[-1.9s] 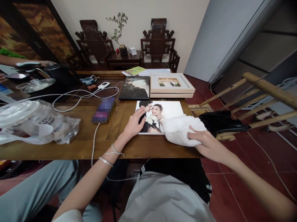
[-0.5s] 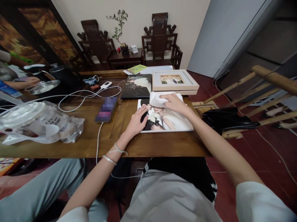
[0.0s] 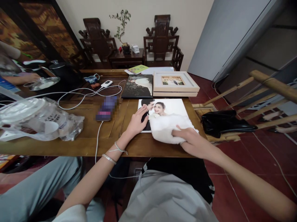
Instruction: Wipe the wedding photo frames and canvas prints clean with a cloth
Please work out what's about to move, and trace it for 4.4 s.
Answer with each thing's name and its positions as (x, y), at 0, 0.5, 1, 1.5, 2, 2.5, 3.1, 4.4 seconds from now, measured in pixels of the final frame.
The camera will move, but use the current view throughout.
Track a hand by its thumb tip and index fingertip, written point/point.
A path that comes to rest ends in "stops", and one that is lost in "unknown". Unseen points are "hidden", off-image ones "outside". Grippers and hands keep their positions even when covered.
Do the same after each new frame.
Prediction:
white fluffy cloth: (170, 128) (161, 109) (175, 109) (163, 102) (178, 122) (152, 117) (231, 79) (188, 123)
white wedding photo print with gold stand: (164, 114) (164, 114) (164, 114) (164, 114) (164, 114) (164, 114) (178, 90) (161, 118)
left hand: (148, 116)/(151, 109) (145, 111)/(147, 103) (149, 116)/(151, 109) (149, 116)/(151, 109) (146, 111)/(147, 102) (126, 109)/(127, 98) (149, 112)/(149, 109) (145, 109)/(143, 113)
right hand: (184, 142)/(173, 144) (159, 121)/(148, 120) (181, 117)/(174, 117) (162, 105)/(155, 105) (185, 135)/(172, 134) (143, 129)/(136, 126) (189, 104)/(203, 104) (193, 135)/(181, 137)

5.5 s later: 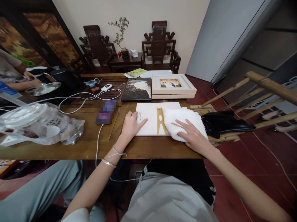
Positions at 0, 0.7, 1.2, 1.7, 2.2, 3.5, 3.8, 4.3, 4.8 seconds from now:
white fluffy cloth: (184, 124) (185, 126) (189, 131) (177, 107) (189, 134) (177, 108) (181, 114) (180, 111) (186, 123)
left hand: (146, 119)/(140, 116) (146, 119)/(148, 112) stops
right hand: (187, 135)/(175, 137) (193, 139)/(181, 141) (198, 145)/(186, 147) (180, 115)/(170, 112) (200, 149)/(184, 149) (178, 117)/(170, 116) (182, 125)/(172, 124) (180, 118)/(175, 118) (189, 137)/(181, 136)

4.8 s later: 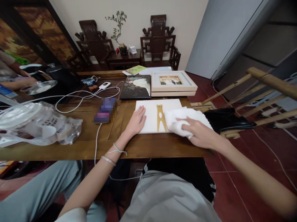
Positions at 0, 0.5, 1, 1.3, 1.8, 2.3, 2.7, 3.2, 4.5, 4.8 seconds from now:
white fluffy cloth: (187, 121) (179, 109) (169, 128) (168, 120) (164, 116) (165, 111) (164, 116) (163, 111) (146, 102) (175, 102)
right hand: (190, 135)/(182, 135) (175, 108)/(169, 108) (165, 145)/(154, 140) (163, 132)/(154, 128) (159, 128)/(150, 124) (158, 121)/(152, 118) (159, 129)/(151, 125) (156, 119)/(150, 116) (138, 99)/(139, 100) (170, 97)/(167, 99)

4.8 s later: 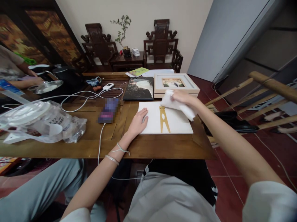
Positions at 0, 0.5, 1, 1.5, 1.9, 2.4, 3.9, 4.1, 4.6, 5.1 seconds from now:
white fluffy cloth: (178, 104) (190, 129) (180, 105) (190, 129) (173, 106) (173, 132) (165, 108) (169, 124) (165, 109) (166, 130)
left hand: (147, 117)/(149, 111) (147, 117)/(150, 112) (147, 117)/(150, 111) (147, 117)/(150, 111) (147, 116)/(150, 111) (147, 117)/(150, 111) (146, 117)/(149, 110) (146, 117)/(149, 110) (146, 116)/(149, 110) (144, 111)/(147, 106)
right hand: (172, 99)/(169, 100) (197, 140)/(186, 137) (178, 105)/(176, 107) (193, 138)/(186, 139) (168, 105)/(163, 105) (170, 150)/(159, 147) (159, 117)/(152, 113) (164, 139)/(153, 134) (157, 116)/(151, 113) (163, 145)/(155, 144)

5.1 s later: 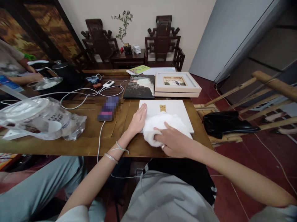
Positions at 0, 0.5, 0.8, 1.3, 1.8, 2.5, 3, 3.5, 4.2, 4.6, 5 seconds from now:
white fluffy cloth: (166, 129) (154, 104) (161, 102) (191, 126) (181, 103) (190, 123) (184, 110) (190, 118) (173, 132) (168, 108) (171, 122)
left hand: (145, 109)/(148, 105) (148, 116)/(151, 110) stops
right hand: (163, 144)/(155, 143) (148, 102)/(144, 104) (155, 96)/(153, 98) (193, 133)/(190, 136) (180, 101)/(177, 104) (190, 126)/(186, 128) (183, 112)/(183, 114) (187, 113)/(187, 116) (173, 147)/(162, 146) (165, 110)/(161, 112) (165, 136)/(156, 133)

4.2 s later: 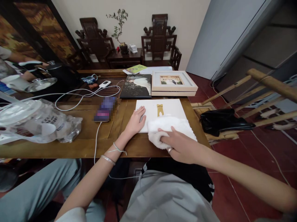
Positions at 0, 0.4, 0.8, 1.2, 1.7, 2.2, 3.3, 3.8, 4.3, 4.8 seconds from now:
white fluffy cloth: (170, 131) (165, 108) (168, 121) (168, 121) (155, 115) (163, 108) (187, 126) (179, 103) (189, 128) (179, 104)
left hand: (145, 116)/(148, 110) (145, 116)/(148, 110) (145, 116)/(148, 110) (145, 116)/(148, 110) (135, 106)/(140, 102) (145, 114)/(147, 110) (145, 116)/(149, 111) stops
right hand: (170, 146)/(159, 145) (162, 110)/(158, 112) (163, 135)/(154, 133) (164, 126)/(158, 127) (149, 131)/(141, 127) (159, 115)/(155, 113) (196, 137)/(198, 139) (177, 101)/(178, 102) (195, 136)/(193, 139) (178, 102)/(178, 104)

